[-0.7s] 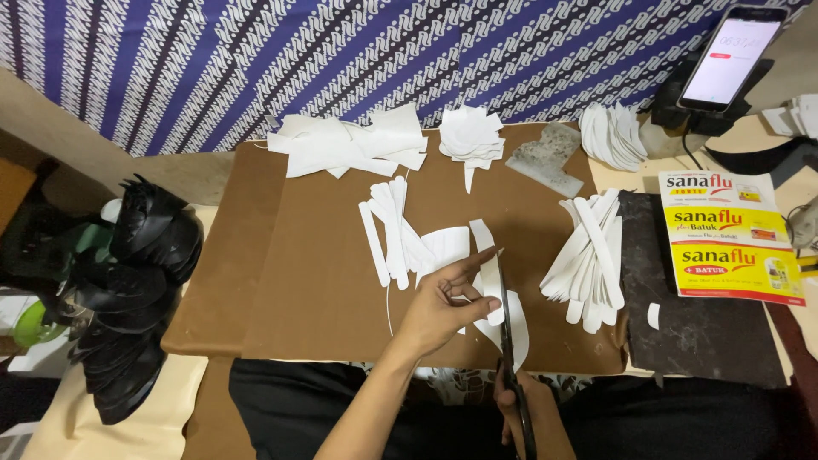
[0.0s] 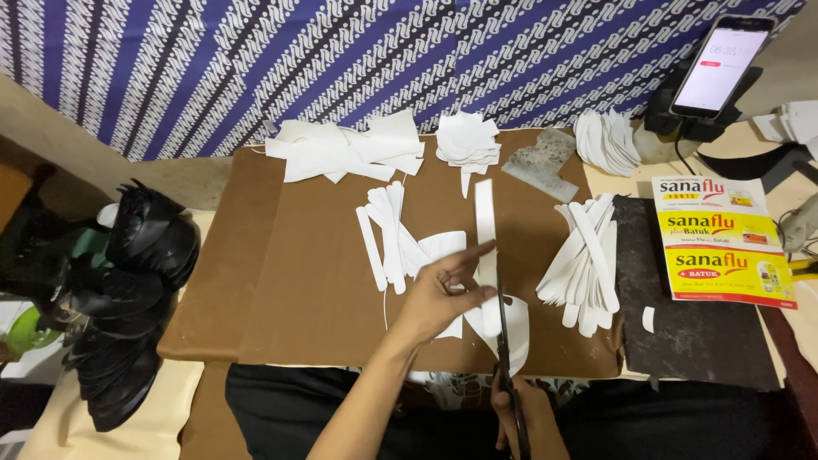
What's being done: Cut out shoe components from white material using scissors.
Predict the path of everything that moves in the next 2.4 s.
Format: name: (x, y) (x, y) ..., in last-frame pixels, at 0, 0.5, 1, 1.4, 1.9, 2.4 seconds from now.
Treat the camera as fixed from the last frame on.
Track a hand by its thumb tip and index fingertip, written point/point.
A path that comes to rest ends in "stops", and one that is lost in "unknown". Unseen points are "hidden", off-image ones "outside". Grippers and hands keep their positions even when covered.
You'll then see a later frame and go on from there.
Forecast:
black scissors: (504, 355) (508, 354) (510, 359) (511, 362) (510, 366) (512, 370)
long white material strip with trailing offcut: (488, 266) (493, 282) (496, 287) (497, 293) (497, 307) (499, 316)
left hand: (494, 291)/(493, 244) (500, 303)/(498, 254) (500, 297)/(496, 248) (500, 301)/(497, 251) (502, 300)/(496, 249) (505, 307)/(496, 256)
right hand: (493, 386)/(494, 402) (499, 379)/(494, 398) (499, 380)/(495, 399) (499, 369)/(497, 397) (496, 375)/(490, 383) (498, 378)/(488, 392)

